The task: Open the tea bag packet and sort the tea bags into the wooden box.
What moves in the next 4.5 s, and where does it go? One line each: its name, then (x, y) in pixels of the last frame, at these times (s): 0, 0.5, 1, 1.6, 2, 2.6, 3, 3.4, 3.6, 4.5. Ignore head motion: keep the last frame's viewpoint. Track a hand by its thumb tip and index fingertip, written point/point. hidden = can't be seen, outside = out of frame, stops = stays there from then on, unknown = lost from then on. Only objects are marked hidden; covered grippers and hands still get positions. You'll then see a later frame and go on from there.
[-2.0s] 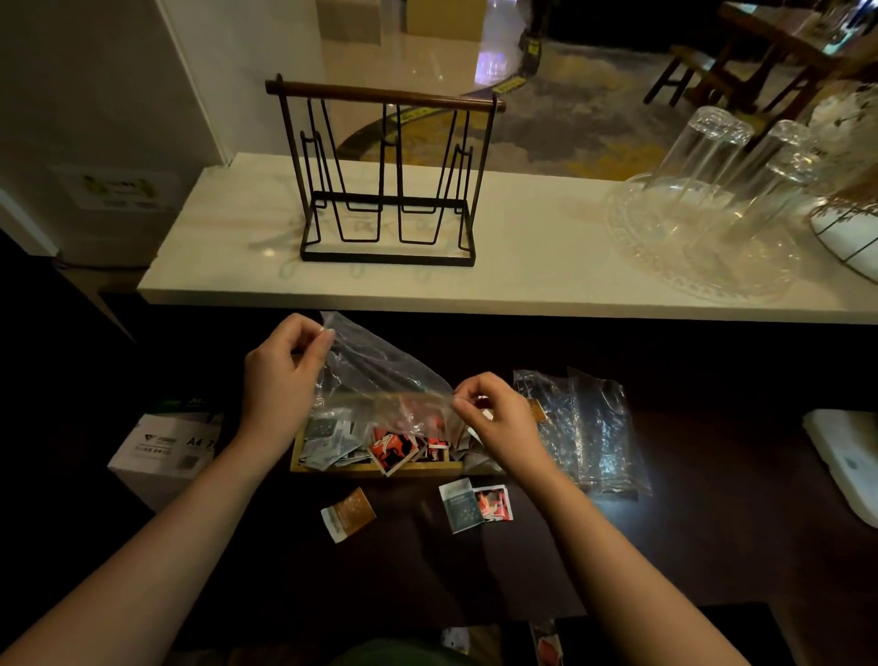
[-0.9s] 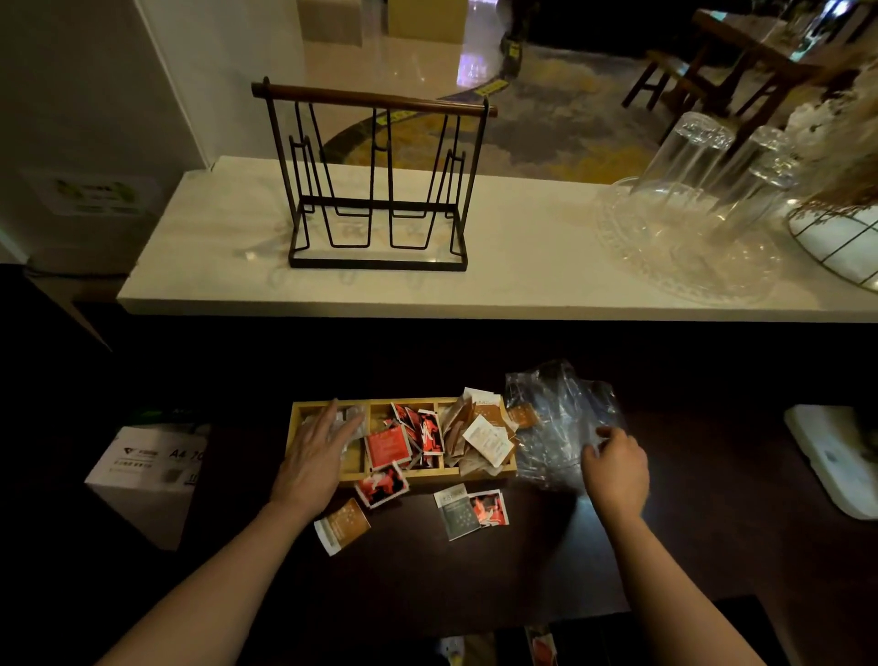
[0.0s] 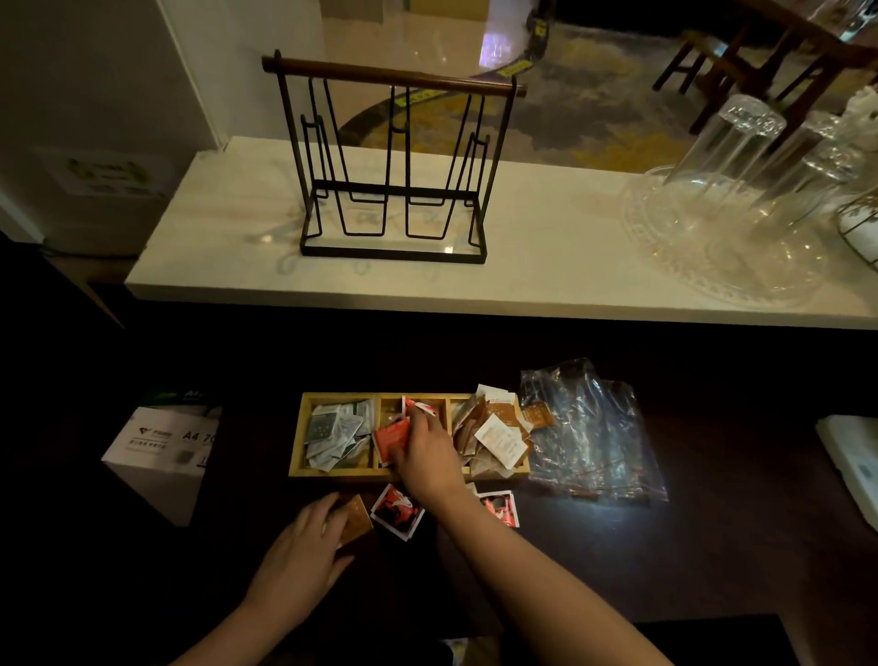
brown and white tea bag: (353, 520) (357, 526) (373, 502) (389, 469) (414, 439) (444, 480) (441, 552) (439, 549) (440, 542) (336, 456)
grey-green tea bag: (466, 513) (466, 513) (466, 513) (466, 513) (466, 513) (466, 513) (460, 527) (429, 501) (414, 487) (345, 428)
red tea bag: (499, 508) (499, 508) (499, 508) (500, 504) (493, 508) (475, 506) (474, 509) (467, 511) stops
red tea bag: (397, 511) (397, 511) (405, 500) (480, 498) (530, 496) (521, 489) (514, 493) (512, 495) (509, 496) (499, 497)
left hand: (347, 598)/(347, 532) (362, 538)/(361, 482) (374, 511)/(378, 497) (393, 474)/(394, 463) (414, 437)/(411, 423) (447, 480)/(449, 462) (438, 525)/(451, 511) (431, 521)/(446, 509) (428, 518)/(444, 506) (345, 451)/(343, 444)
right hand: (397, 443)/(411, 403) (415, 456)/(418, 427) (396, 542)/(404, 515) (487, 507)/(497, 491) (498, 512)/(508, 494) (479, 507)/(504, 492) (472, 507)/(503, 490) (472, 506)/(493, 492) stops

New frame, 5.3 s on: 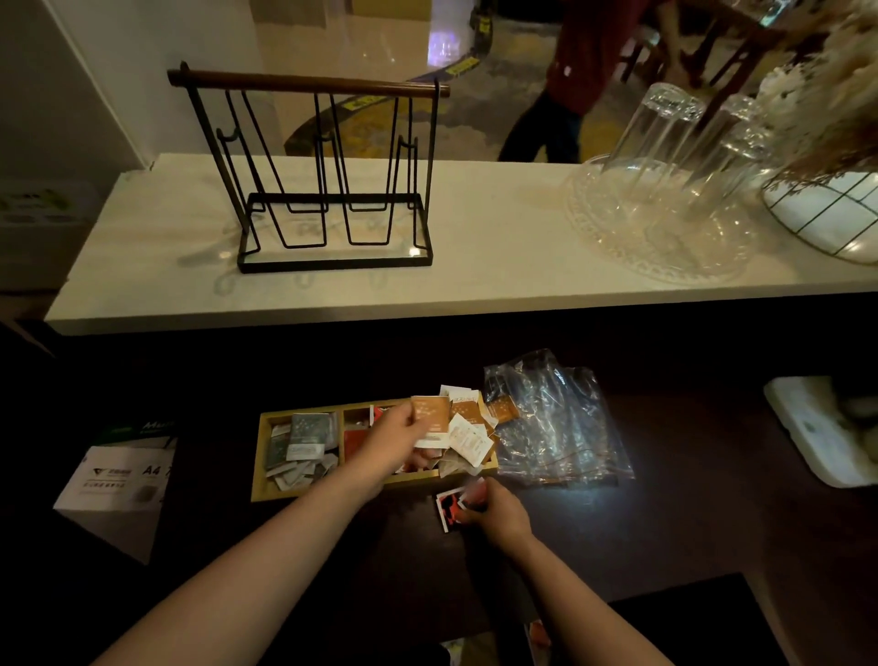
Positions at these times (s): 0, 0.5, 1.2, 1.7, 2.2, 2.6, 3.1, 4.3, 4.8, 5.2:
brown and white tea bag: (429, 420) (450, 419) hidden hidden hidden hidden hidden hidden hidden hidden
red tea bag: (451, 509) (480, 452) hidden hidden hidden hidden hidden hidden hidden hidden
red tea bag: (473, 496) (511, 440) hidden hidden hidden hidden hidden hidden hidden hidden
brown and white tea bag: (502, 411) (502, 411) (502, 411) (498, 408) (494, 410) (499, 411) (482, 425) hidden hidden hidden
left hand: (430, 418)/(436, 415) (454, 431)/(435, 394) (463, 453)/(443, 414) (494, 490)/(453, 400) (482, 454)/(457, 402) (459, 450)/(455, 393) (479, 452)/(465, 388) (469, 450)/(457, 406) (478, 441)/(456, 395) (478, 449)/(453, 389)
right hand: (455, 515)/(466, 490) (495, 449)/(494, 443) (378, 430)/(371, 416) (502, 398)/(500, 376) (502, 413)/(497, 407) (509, 404)/(510, 412) (492, 422)/(491, 422) (464, 419)/(448, 392) (468, 412)/(461, 403) (463, 398)/(462, 381)

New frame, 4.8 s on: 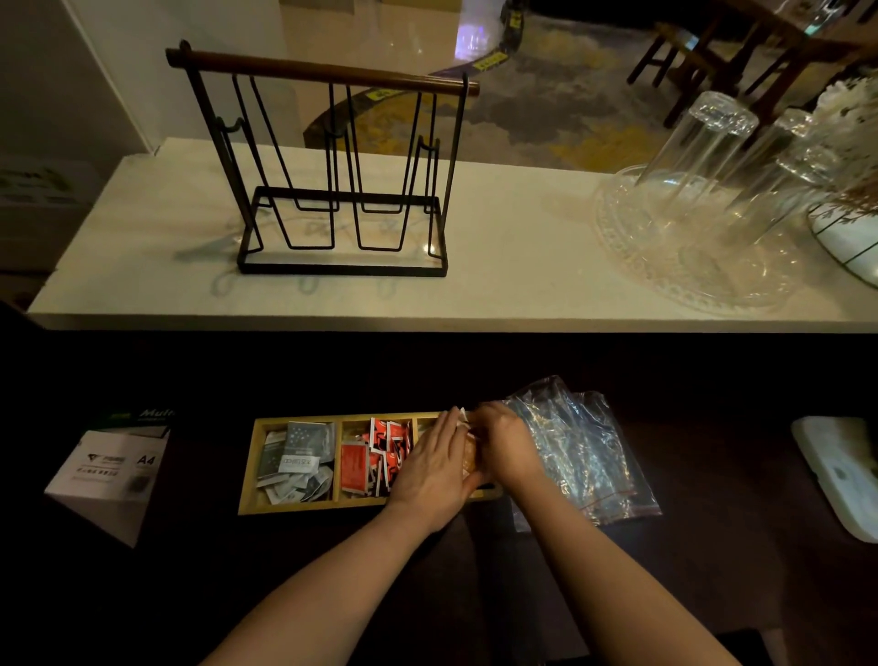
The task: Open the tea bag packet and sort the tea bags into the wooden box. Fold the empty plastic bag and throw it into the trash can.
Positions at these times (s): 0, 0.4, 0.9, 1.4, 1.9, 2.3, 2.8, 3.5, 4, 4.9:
clear plastic bag: (569, 450) (569, 450) (569, 450) (569, 450) (561, 464) (557, 469) (549, 472) (582, 446) (491, 490) (426, 620)
clear plastic bags: (624, 457) (624, 457) (624, 457) (624, 457) (633, 485) hidden hidden hidden hidden (318, 500)
left hand: (483, 468)/(463, 415) (483, 478)/(460, 409) (306, 476)/(299, 439) (306, 471)/(292, 447) (346, 460)/(335, 436) (432, 500)/(424, 425) (462, 464)/(439, 407) (505, 467)/(493, 417) (448, 425)/(425, 373) (314, 451)/(276, 391)
right hand: (474, 433)/(467, 422) (470, 419)/(470, 399) (415, 456)/(425, 410) (420, 442)/(431, 436) (556, 421)/(591, 409) (557, 461)/(620, 453) (528, 462)/(543, 461) (554, 442)/(561, 429) (459, 444)/(491, 395) (478, 372)/(466, 374)

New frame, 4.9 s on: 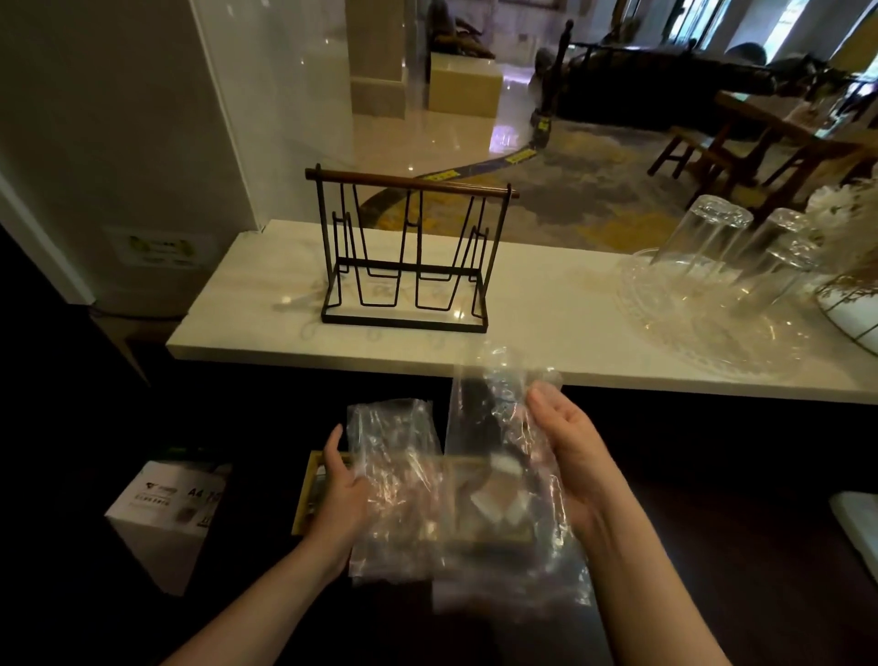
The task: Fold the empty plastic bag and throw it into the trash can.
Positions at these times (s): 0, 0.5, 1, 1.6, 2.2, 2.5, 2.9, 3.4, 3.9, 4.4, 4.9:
clear plastic bag: (508, 481) (437, 497) (433, 512) (431, 537) (426, 557) (419, 548) (407, 533) (399, 524) (412, 472) (410, 505) (384, 439)
left hand: (371, 472)/(345, 417) (394, 454)/(427, 445) (408, 462)/(435, 462) (431, 479)/(446, 486) (426, 515)/(442, 509) (418, 513)/(421, 444) (413, 486)/(402, 473) (388, 480)/(392, 466) (371, 464)/(381, 447) (336, 447)/(378, 462) (370, 492)/(379, 471)
right hand: (518, 401)/(508, 402) (453, 425)/(468, 435) (479, 405)/(467, 400) (426, 444)/(431, 427) (426, 445)/(411, 438) (442, 409)/(441, 442) (423, 453)/(427, 425) (449, 430)/(443, 434) (433, 458)/(426, 449) (469, 489)/(456, 500) (448, 439)/(435, 423)

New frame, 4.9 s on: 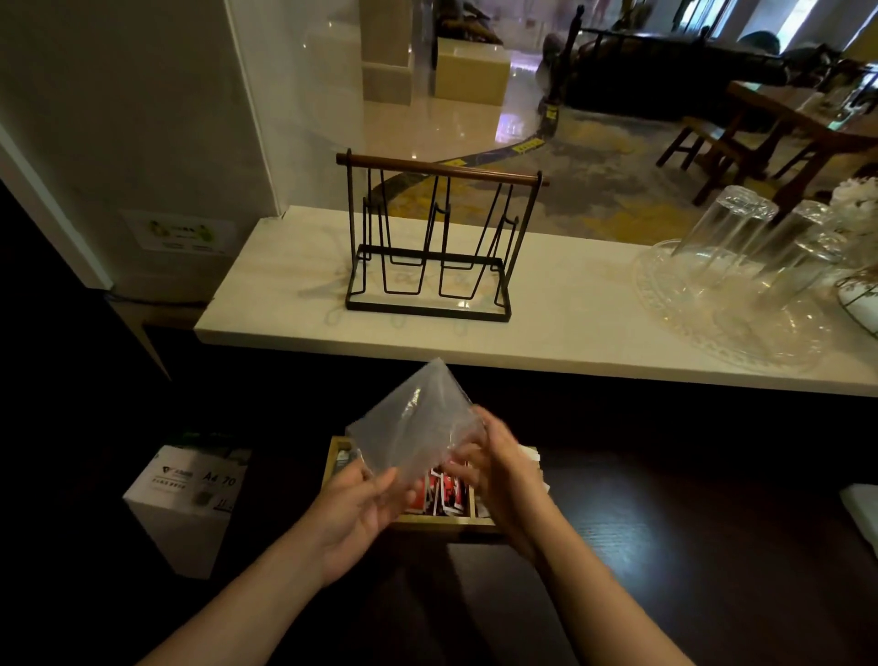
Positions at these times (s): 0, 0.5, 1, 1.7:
clear plastic bag: (416, 424) (491, 466) (628, 594) outside
left hand: (399, 477)/(407, 457) (453, 507)/(455, 483) (549, 590)/(567, 589) outside/(703, 659)
right hand: (477, 426)/(462, 410) (453, 495)/(451, 497) (591, 629)/(590, 627) outside

